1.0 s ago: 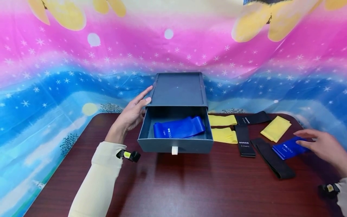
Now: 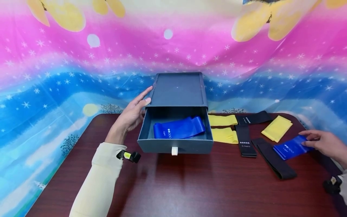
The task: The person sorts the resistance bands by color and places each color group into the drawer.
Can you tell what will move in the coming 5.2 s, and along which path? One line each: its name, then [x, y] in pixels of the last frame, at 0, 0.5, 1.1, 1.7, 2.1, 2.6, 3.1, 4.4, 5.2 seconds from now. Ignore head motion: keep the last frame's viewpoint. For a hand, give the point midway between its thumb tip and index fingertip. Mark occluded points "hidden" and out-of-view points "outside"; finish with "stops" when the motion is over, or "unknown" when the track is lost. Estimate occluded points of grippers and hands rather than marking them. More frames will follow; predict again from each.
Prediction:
blue resistance band: [292, 148] [292, 148] [292, 147] [288, 141] [283, 132] [268, 120] [254, 111] [199, 102] [166, 109]
right hand: [308, 139] [307, 139] [304, 137] [298, 127] [293, 118] [278, 106] [264, 95] [202, 84] [167, 95]

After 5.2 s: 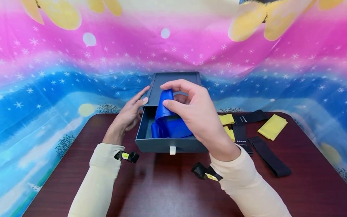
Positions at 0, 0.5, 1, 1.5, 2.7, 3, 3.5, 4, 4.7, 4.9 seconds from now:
blue resistance band: [164, 108] [144, 115] [160, 121] [167, 126] [172, 129] stops
right hand: [165, 94] [144, 99] [159, 105] [177, 112] [189, 115] [191, 118] [187, 133] [182, 149] [172, 155] [171, 150]

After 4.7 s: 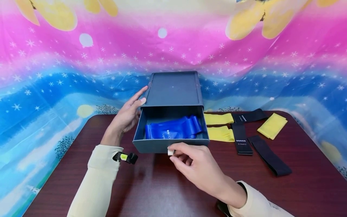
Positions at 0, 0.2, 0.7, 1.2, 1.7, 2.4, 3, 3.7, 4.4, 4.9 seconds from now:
gray drawer with white handle: [171, 133] [171, 131] [172, 120] [173, 114] stops
gray drawer with white handle: hidden hidden [168, 129] [168, 129] [168, 129] [170, 128] [172, 135] [172, 145] stops
right hand: [170, 156] [169, 151] [171, 130] [172, 119] [179, 128] [172, 133] [173, 146] [172, 163] [175, 165] [199, 148]

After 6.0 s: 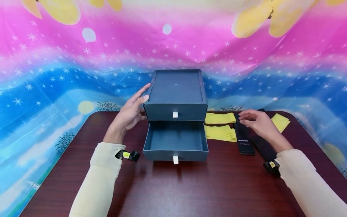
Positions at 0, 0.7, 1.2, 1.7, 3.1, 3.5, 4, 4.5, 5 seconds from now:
black resistance band: [244, 140] [243, 139] [244, 139] [245, 136] [229, 118] [209, 115] [179, 127] [161, 129] [162, 134]
right hand: [241, 118] [241, 124] [241, 123] [246, 120] [243, 102] [220, 99] [187, 115] [167, 118] [164, 126]

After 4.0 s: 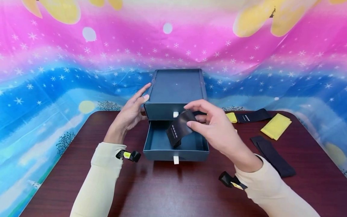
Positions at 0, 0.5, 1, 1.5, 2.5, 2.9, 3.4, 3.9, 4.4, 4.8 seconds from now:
black resistance band: [179, 127] [162, 130] [163, 134] [171, 140] [175, 143] stops
right hand: [188, 115] [168, 118] [165, 126] [179, 132] [201, 132] [226, 129] [255, 141] [277, 157] [280, 164] [283, 163]

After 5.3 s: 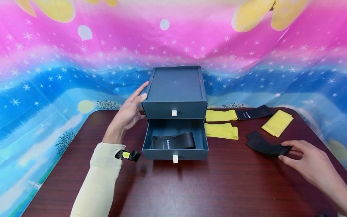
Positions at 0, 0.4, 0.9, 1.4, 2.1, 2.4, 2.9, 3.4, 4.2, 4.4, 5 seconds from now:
black resistance band: [268, 147] [267, 142] [265, 136] [251, 125] [215, 118] [193, 121] [161, 128] [152, 132] [174, 141] stops
right hand: [285, 154] [281, 145] [274, 133] [261, 125] [222, 117] [200, 117] [164, 121] [156, 123] [185, 138] [188, 139] [193, 134]

